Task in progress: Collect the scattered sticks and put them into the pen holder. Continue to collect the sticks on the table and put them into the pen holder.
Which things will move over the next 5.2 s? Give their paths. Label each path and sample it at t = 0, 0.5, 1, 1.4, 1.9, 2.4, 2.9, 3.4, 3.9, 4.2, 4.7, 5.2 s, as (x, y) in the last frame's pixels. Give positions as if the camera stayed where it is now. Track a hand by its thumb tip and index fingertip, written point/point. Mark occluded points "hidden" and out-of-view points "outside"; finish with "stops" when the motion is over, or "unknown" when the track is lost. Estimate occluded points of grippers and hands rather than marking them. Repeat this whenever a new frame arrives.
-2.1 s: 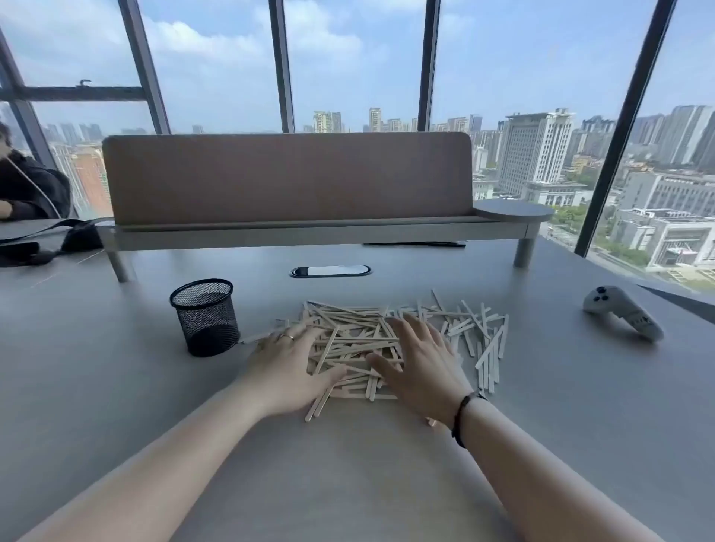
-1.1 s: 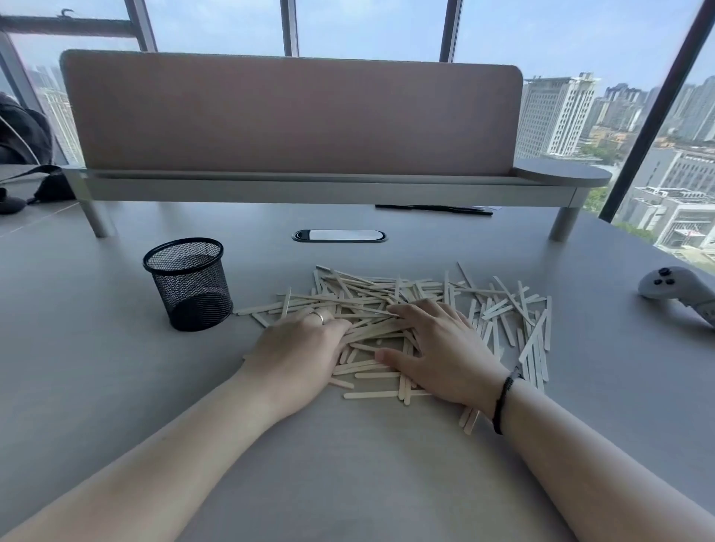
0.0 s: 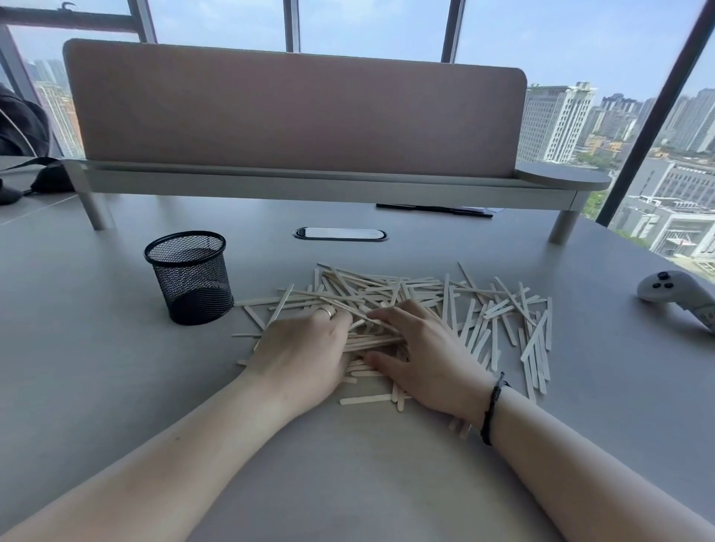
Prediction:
bunch of wooden sticks: (330, 341) (311, 321) (256, 273) (273, 313) (287, 311) (289, 307) (285, 305) (270, 308) (232, 271) (131, 174) (179, 266) (179, 266)
bunch of wooden sticks: hidden hidden hidden hidden (395, 313) (394, 311) (406, 291) (377, 270) (328, 258) (200, 162) (208, 255) (202, 263)
left hand: (348, 343)/(346, 327) (324, 312)/(313, 315) (284, 254)/(267, 290) (299, 266)/(267, 318) (314, 279)/(275, 323) (316, 281)/(278, 324) (312, 275)/(279, 326) (301, 258)/(274, 314) (251, 224)/(234, 281) (128, 110)/(123, 152) (155, 164)/(159, 179) (365, 375)/(335, 290)
right hand: (365, 353)/(365, 309) (380, 343)/(388, 289) (375, 335)/(401, 286) (363, 326)/(401, 290) (352, 329)/(390, 298) (374, 315)/(408, 318) (385, 285)/(419, 304) (341, 240)/(367, 279) (284, 221)/(312, 255) (166, 97)/(178, 154) (190, 167)/(206, 169) (378, 306)/(381, 279)

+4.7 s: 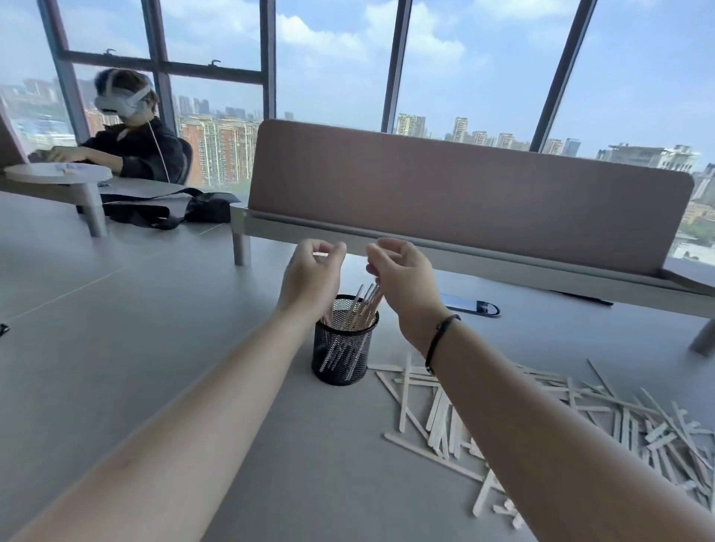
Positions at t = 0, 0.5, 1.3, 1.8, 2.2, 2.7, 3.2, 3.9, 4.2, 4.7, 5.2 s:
bunch of wooden sticks: hidden hidden hidden hidden hidden (463, 428) (466, 427) (436, 405) (421, 398) (450, 387) (452, 388)
pile of loose wooden sticks: (553, 430) (553, 430) (520, 420) (502, 410) (487, 402) stops
left hand: (341, 240)/(334, 249) (535, 498)/(481, 381) (509, 464)/(486, 424) (465, 432)/(461, 437) (438, 430)/(453, 446) (447, 425)/(469, 450) (434, 421)/(458, 445) (433, 408)/(429, 399) (410, 392)/(412, 422) (475, 388)/(444, 417) (479, 384)/(442, 416)
right hand: (369, 247)/(375, 245) (537, 414)/(534, 381) (576, 430)/(598, 399) (557, 444)/(570, 398) (555, 444)/(569, 398) (553, 443)/(565, 397) (558, 436)/(571, 397) (559, 435)/(573, 397) (565, 428)/(580, 399) (521, 394)/(563, 399) (544, 398)/(547, 400)

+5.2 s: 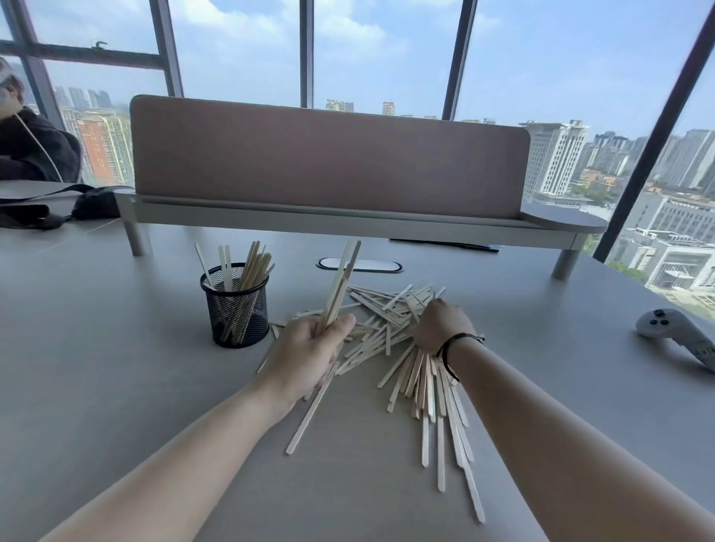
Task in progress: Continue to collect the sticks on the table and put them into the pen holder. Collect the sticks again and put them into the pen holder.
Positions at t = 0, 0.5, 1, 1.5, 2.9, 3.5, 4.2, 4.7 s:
bunch of wooden sticks: (325, 322) (324, 314) (325, 314) (321, 310) (295, 343) (207, 222) hidden hidden
bunch of wooden sticks: (430, 346) (448, 347) (417, 344) (407, 319) (360, 347) (287, 235) hidden hidden
left hand: (349, 315)/(316, 346) (338, 304)/(333, 341) (340, 305)/(328, 349) (345, 306)/(325, 343) (331, 291)/(302, 332) (210, 166)/(211, 215) (258, 230)/(257, 234) (372, 371)/(317, 311)
right hand: (424, 327)/(426, 328) (451, 331)/(443, 324) (399, 327)/(401, 319) (391, 278)/(391, 299) (327, 290)/(349, 323) (281, 161)/(291, 213) (264, 211)/(258, 209) (436, 335)/(466, 320)

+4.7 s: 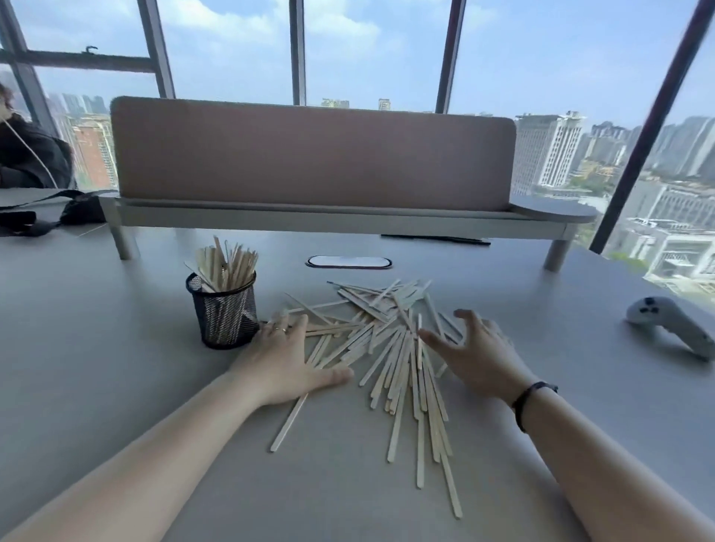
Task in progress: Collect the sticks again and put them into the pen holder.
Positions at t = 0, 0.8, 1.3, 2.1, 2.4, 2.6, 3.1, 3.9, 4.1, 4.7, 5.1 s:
bunch of wooden sticks: hidden (354, 345) (357, 343) (330, 336) (308, 331) (311, 325) (318, 289) (321, 299) stops
bunch of wooden sticks: hidden hidden hidden hidden hidden hidden (416, 374) (421, 364) (421, 358) (429, 350) (456, 281)
left hand: (355, 367)/(302, 310) (357, 343)/(343, 338) (346, 355)/(351, 348) (327, 346)/(325, 333) (304, 324)/(303, 341) (333, 303)/(322, 317) (340, 273)/(310, 324) (343, 290)/(315, 333) (346, 292)/(316, 333) (346, 293)/(321, 332) (352, 290)/(326, 335)
right hand: (420, 330)/(453, 314) (396, 351)/(432, 311) (397, 352)/(430, 311) (394, 354)/(429, 314) (394, 354)/(428, 314) (391, 354)/(429, 319) (383, 349)/(416, 347) (420, 342)/(422, 341) (424, 335)/(427, 336) (435, 309)/(432, 309) (454, 222)/(460, 260)

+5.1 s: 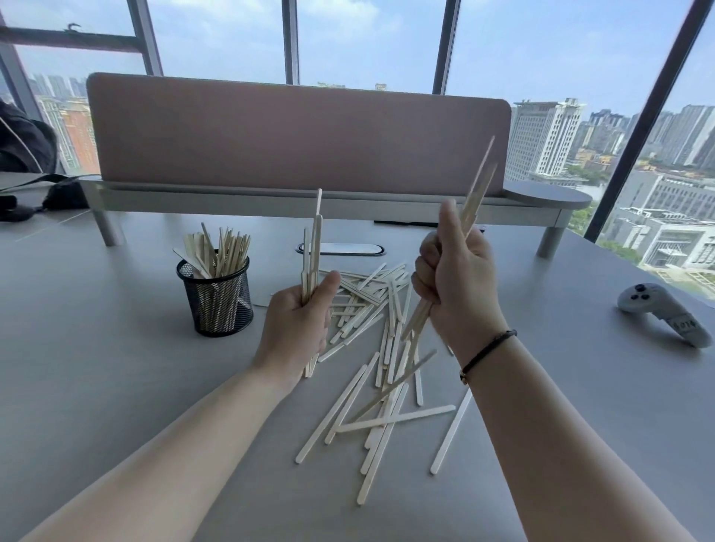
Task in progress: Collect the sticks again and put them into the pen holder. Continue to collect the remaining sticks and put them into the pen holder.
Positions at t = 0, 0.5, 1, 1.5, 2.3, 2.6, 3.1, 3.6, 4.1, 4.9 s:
bunch of wooden sticks: (312, 287) (307, 323) (302, 322) (268, 283) (197, 249) (205, 256) hidden hidden hidden hidden
bunch of wooden sticks: (445, 266) (382, 310) (370, 327) (349, 295) (215, 249) (211, 256) hidden hidden hidden hidden
left hand: (338, 276)/(311, 322) (335, 276)/(315, 321) (332, 273)/(327, 316) (296, 242)/(279, 284) (184, 194)/(196, 197) (191, 220)/(214, 231) (176, 207)/(185, 188) (198, 210)/(205, 207) (242, 264)/(210, 200) (277, 217)/(264, 189)
right hand: (443, 205)/(448, 244) (354, 255)/(354, 270) (333, 283)/(366, 321) (325, 247)/(351, 280) (201, 198)/(205, 222) (209, 224)/(215, 250) (157, 258)/(166, 247) (201, 220)/(197, 224) (224, 198)/(219, 221) (350, 266)/(346, 261)

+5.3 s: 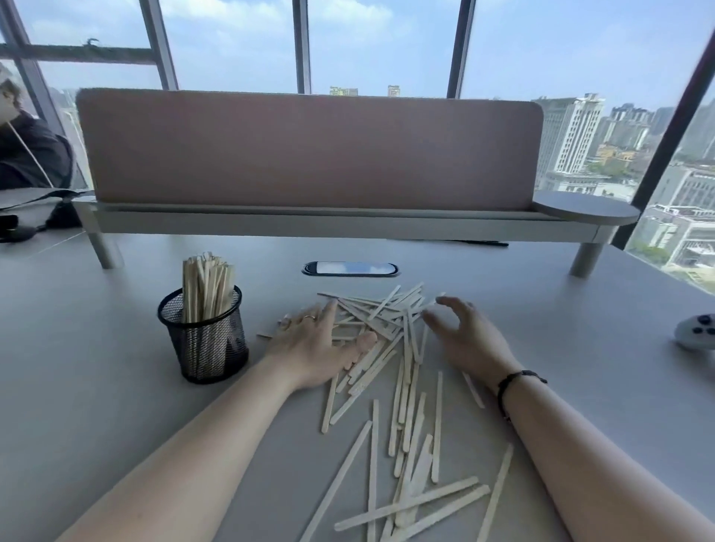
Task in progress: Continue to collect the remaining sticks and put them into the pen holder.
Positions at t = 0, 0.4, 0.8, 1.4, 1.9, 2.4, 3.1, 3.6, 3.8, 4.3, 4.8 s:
bunch of wooden sticks: hidden hidden hidden hidden hidden hidden hidden hidden (358, 409) (348, 409) (315, 383)
pile of loose wooden sticks: (391, 374) (393, 366) (397, 381) (402, 426) (403, 464) (411, 465) (395, 458) (403, 459) (406, 463) (416, 469) (412, 468)
left hand: (375, 337)/(335, 299) (403, 331)/(383, 295) (424, 333)/(406, 308) (392, 402)/(379, 343) (384, 413)/(351, 356) outside/(418, 393) (358, 414)/(359, 371) (408, 454)/(388, 374) (410, 452)/(385, 384) (397, 411)/(363, 402) (363, 408)/(312, 383)
right hand: (423, 311)/(435, 302) (398, 308)/(402, 289) (405, 300)/(406, 288) (441, 325)/(447, 354) (442, 386)/(452, 374) (418, 393)/(435, 384) (415, 403)/(429, 383) (405, 406)/(423, 387) (403, 405)/(421, 389) (424, 378)/(425, 383) (394, 436)/(403, 388)

